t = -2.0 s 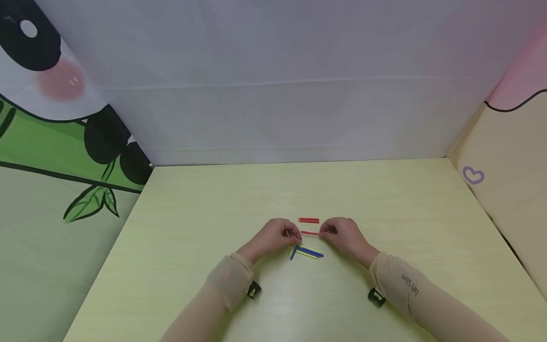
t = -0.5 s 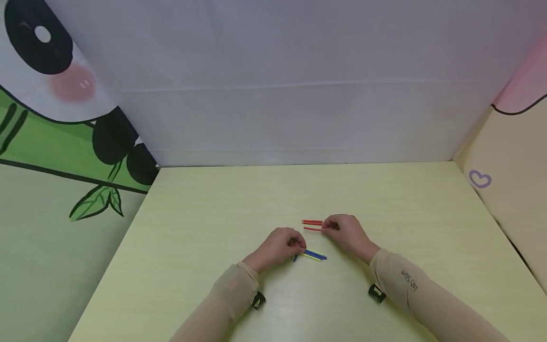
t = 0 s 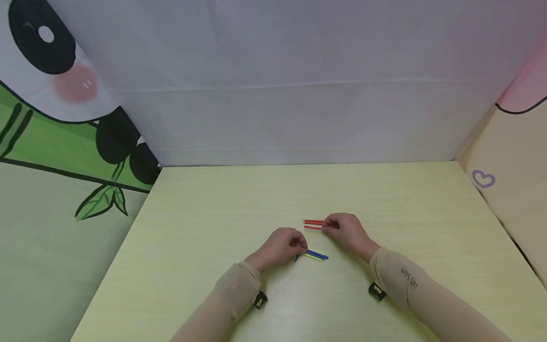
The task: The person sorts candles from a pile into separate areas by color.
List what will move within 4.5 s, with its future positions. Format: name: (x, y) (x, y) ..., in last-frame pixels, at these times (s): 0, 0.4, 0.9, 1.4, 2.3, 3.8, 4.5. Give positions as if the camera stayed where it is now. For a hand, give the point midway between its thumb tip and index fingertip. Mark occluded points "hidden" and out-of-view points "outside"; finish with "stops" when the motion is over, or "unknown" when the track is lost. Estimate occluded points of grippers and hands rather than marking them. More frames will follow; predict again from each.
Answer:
red candle: (314, 228) (314, 225) (315, 219) stops
right hand: (315, 229) (314, 226) (316, 220) stops

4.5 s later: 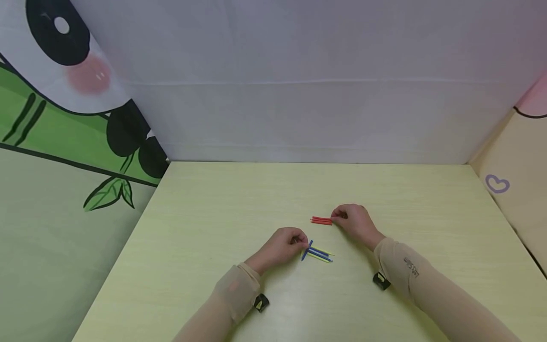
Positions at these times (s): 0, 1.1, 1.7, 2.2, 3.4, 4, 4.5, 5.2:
blue candle: (319, 251) (312, 247) (309, 242) (305, 241) (298, 235) (294, 234) (291, 233) (288, 233)
left hand: (300, 245) (292, 241) (290, 238) (286, 237) (279, 232) (275, 230) (272, 229) (269, 229)
right hand: (323, 220) (324, 224) (323, 229) (322, 232) (322, 242) (320, 249) (320, 256) (320, 259)

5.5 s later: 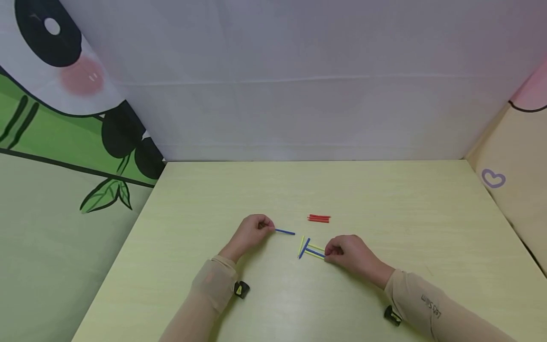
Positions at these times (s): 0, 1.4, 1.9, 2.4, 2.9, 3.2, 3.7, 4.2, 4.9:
blue candle: (316, 253) (316, 253) (318, 251) (318, 248) (317, 245) (316, 244) (313, 242) (310, 240) (308, 239)
left hand: (266, 228) (266, 230) (268, 230) (272, 234) (277, 239) (279, 243) (281, 247) (283, 251) (288, 255)
right hand: (318, 257) (319, 256) (320, 253) (320, 251) (320, 248) (319, 246) (315, 244) (314, 244) (311, 242)

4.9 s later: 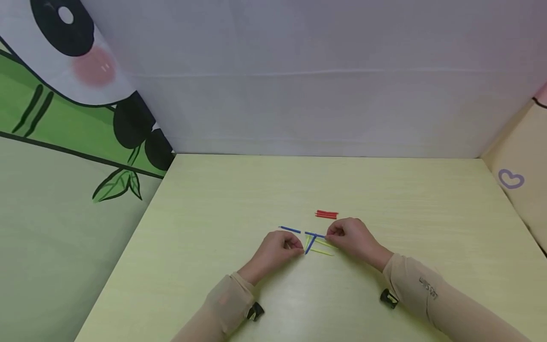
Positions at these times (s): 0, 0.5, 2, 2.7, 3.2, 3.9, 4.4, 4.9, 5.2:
blue candle: (315, 235) (312, 233) (303, 227) (300, 226) (297, 228) (294, 226) stops
right hand: (319, 238) (315, 236) (306, 230) (303, 229) (300, 230) (297, 229) stops

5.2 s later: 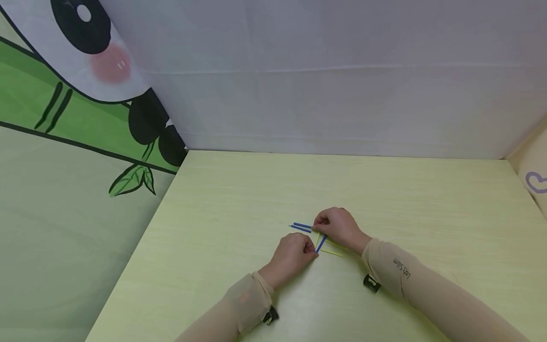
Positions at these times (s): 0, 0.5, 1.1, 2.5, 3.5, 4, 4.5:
blue candle: (321, 244) (322, 243) (323, 243) (318, 241) (311, 237) (308, 235) (305, 232)
left hand: (308, 253) (307, 253) (306, 251) (298, 241) (292, 236) (289, 234) (287, 232)
right hand: (306, 227) (306, 228) (312, 227) (331, 234) (336, 240) (338, 242) (339, 243)

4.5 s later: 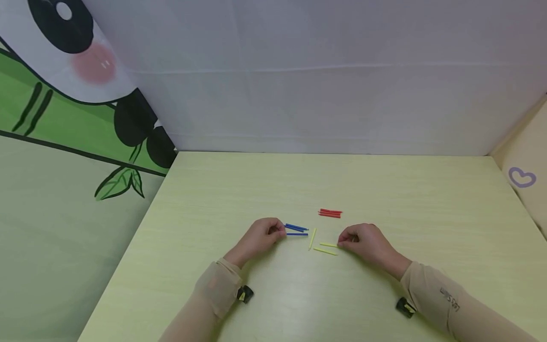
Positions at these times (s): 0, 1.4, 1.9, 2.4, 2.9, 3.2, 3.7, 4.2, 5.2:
yellow candle: (330, 244) (331, 245) (331, 248) (332, 246) (336, 244) (339, 244) (341, 243) (343, 241) (348, 239)
left hand: (278, 234) (275, 229) (273, 228) (272, 228) (275, 229) (278, 230) (282, 233) (292, 240) (302, 246)
right hand: (330, 244) (334, 246) (335, 247) (336, 246) (340, 245) (342, 244) (345, 243) (348, 242) (353, 240)

